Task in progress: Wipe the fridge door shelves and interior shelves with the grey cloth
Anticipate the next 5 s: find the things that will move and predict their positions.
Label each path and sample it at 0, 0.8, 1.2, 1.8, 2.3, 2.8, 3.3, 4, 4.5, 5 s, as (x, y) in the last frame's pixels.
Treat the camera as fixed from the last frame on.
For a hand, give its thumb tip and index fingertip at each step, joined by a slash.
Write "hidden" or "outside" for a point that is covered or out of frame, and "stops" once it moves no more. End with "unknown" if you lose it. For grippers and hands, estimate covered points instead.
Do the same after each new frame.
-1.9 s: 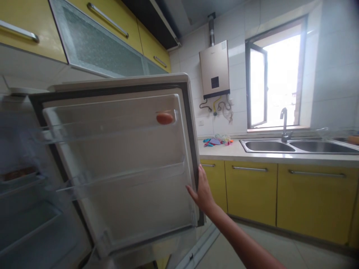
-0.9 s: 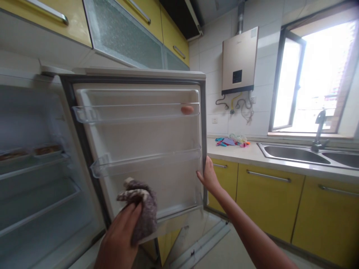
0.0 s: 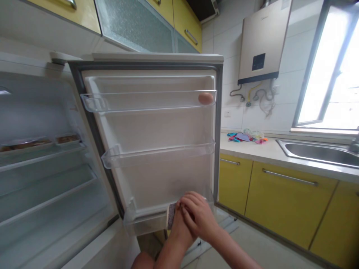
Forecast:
grey patterned cloth: (177, 215) (190, 212) (158, 219) (185, 213) (198, 192) (183, 216) (153, 222) (193, 211) (178, 216) (159, 222)
left hand: (195, 219)/(198, 206) (135, 236)/(146, 215) (135, 238)/(145, 214) (132, 242)/(142, 215) (133, 243)/(143, 216) (134, 244)/(143, 217) (130, 242)/(139, 219) (130, 242)/(136, 221) (132, 241)/(139, 222) (129, 238)/(137, 229)
right hand: (189, 208)/(181, 198) (195, 215)/(194, 204) (158, 227)/(165, 213) (180, 225)/(181, 210) (209, 196)/(207, 188) (181, 224)/(184, 214) (152, 232)/(153, 217) (194, 217)/(192, 208) (173, 219)/(169, 216) (151, 228)/(149, 224)

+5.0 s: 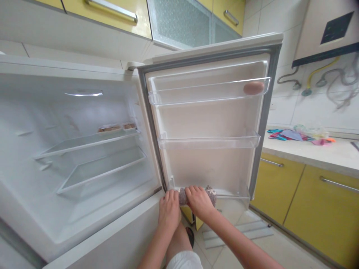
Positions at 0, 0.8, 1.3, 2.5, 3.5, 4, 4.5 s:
grey patterned cloth: (195, 197) (227, 192) (189, 196) (228, 198) (202, 196) (219, 191) (186, 197)
left hand: (174, 201)/(179, 197) (171, 204)/(178, 193) (168, 209)/(166, 190) (169, 209)/(173, 191) (170, 212)/(174, 191) stops
right hand: (189, 199)/(187, 196) (226, 195)/(219, 186) (172, 197)/(172, 194) (229, 199)/(228, 193) (201, 201)/(199, 193) (221, 187)/(214, 181) (182, 192)/(177, 188)

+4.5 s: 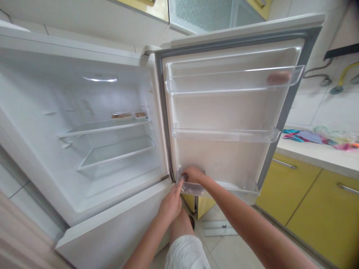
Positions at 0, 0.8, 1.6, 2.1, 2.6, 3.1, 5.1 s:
grey patterned cloth: (191, 185) (229, 190) (194, 154) (195, 156) (192, 149) (189, 152) (223, 164)
right hand: (188, 180)/(183, 177) (235, 189)/(225, 188) (192, 167)/(184, 162) (193, 167)/(188, 163) (192, 157)/(185, 150) (189, 163)/(182, 157) (227, 173)/(221, 174)

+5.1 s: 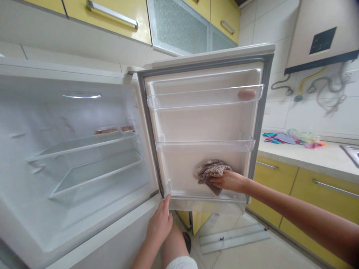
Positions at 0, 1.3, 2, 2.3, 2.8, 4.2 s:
grey patterned cloth: (213, 173) (205, 182) (187, 166) (179, 158) (221, 160) (181, 167)
right hand: (218, 183)/(212, 185) (207, 184)/(208, 183) unknown

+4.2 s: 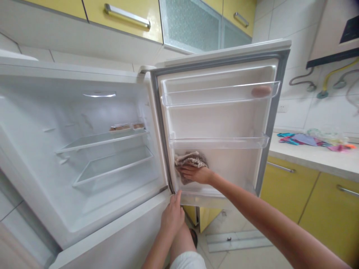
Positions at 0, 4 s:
right hand: (189, 182)/(187, 174) (217, 202)/(217, 199)

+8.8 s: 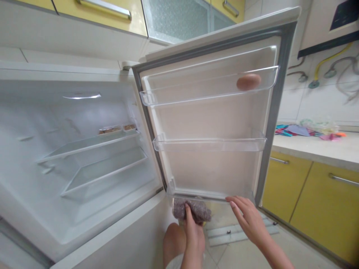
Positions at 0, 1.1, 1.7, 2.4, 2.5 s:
grey patterned cloth: (191, 210) (224, 217) (218, 213) (216, 208) (228, 208)
left hand: (187, 205)/(188, 203) (217, 208)/(218, 209) (176, 200)/(177, 196) (173, 202)/(180, 194) (173, 202)/(180, 193)
right hand: (231, 205)/(225, 202) (226, 241)/(223, 234) (218, 213)/(217, 209) (215, 206)/(214, 205) (226, 206)/(228, 204)

